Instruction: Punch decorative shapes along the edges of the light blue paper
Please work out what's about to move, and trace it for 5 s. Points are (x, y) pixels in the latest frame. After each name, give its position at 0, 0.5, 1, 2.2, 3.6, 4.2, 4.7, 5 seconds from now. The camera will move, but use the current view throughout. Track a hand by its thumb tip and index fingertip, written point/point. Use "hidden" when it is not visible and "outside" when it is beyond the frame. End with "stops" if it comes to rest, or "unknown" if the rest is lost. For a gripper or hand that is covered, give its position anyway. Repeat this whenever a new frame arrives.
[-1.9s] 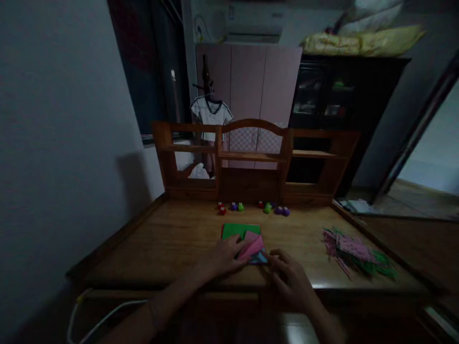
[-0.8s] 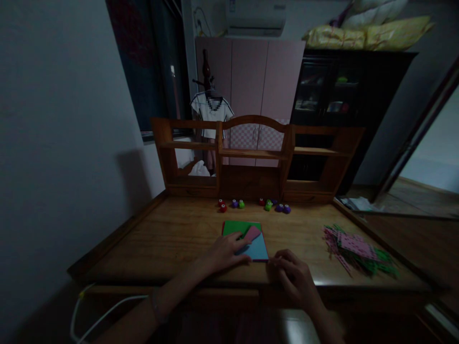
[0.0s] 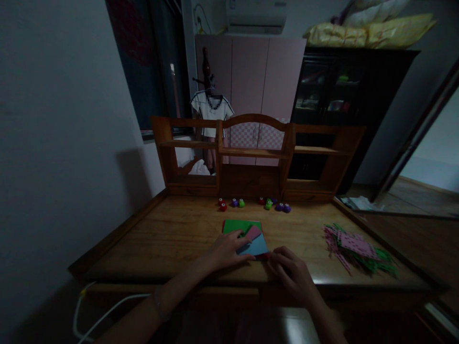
light blue paper sheet: (255, 247) (255, 245) (255, 248) (251, 238) (253, 203) (254, 203) (259, 201) (259, 200)
left hand: (253, 260)/(251, 243) (253, 260)/(250, 243) (251, 250)/(250, 242) (234, 236)/(251, 216) unknown
right hand: (278, 264)/(268, 256) (276, 264)/(266, 253) (276, 263)/(267, 255) (265, 235)/(266, 226) (273, 202)/(274, 193) (267, 199)/(264, 202) (275, 195)/(271, 199) (275, 195)/(271, 199)

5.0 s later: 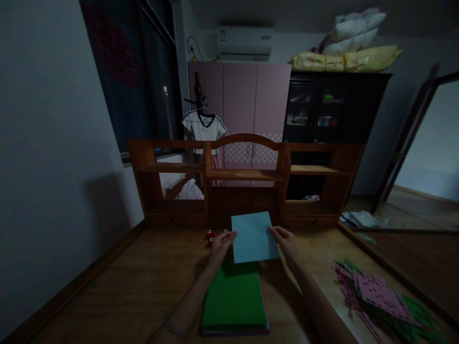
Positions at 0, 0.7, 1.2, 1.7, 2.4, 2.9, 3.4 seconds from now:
light blue paper sheet: (254, 236) (239, 229) (239, 231) (243, 237) (245, 238) (245, 239) (247, 244)
purple craft punch: (279, 237) (278, 237) (280, 238) (285, 229) (283, 228) (285, 233) (284, 233)
left hand: (237, 234)/(238, 236) (228, 232)/(229, 232) (227, 233)/(228, 232) (233, 236)/(232, 235) (234, 237)/(232, 237) stops
right hand: (272, 229)/(268, 232) (283, 234)/(284, 234) (280, 239)/(282, 240) (286, 230)/(286, 225) (285, 228)/(286, 223) (287, 225)/(287, 234) (288, 225)/(282, 234)

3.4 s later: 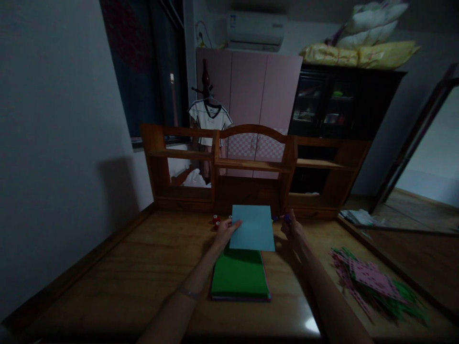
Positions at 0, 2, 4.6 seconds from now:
purple craft punch: (287, 219) (280, 225) (278, 222)
right hand: (291, 213)/(285, 221) (282, 216)/(276, 217) (280, 216)/(280, 227)

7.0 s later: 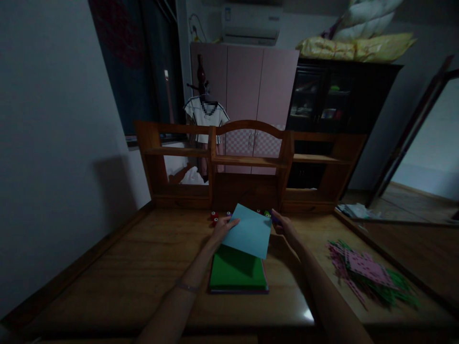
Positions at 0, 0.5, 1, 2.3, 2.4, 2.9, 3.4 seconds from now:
light blue paper sheet: (247, 230) (248, 231) hidden (245, 239) (245, 239) (244, 238) (244, 233)
purple craft punch: hidden (274, 221) (271, 222) (270, 224) (269, 224) (283, 216) (286, 214)

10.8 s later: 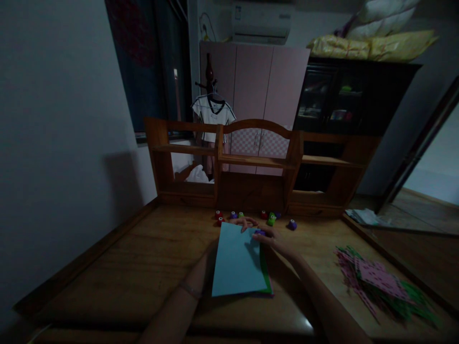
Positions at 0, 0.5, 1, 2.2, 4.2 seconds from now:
light blue paper sheet: (239, 257) (241, 258) (253, 212) (246, 208) (229, 203)
purple craft punch: (260, 233) (261, 232) (277, 220) (278, 218) hidden
right hand: (256, 236)/(253, 236) (257, 234)/(254, 232) (279, 214)/(278, 225) (285, 211)/(280, 218) unknown

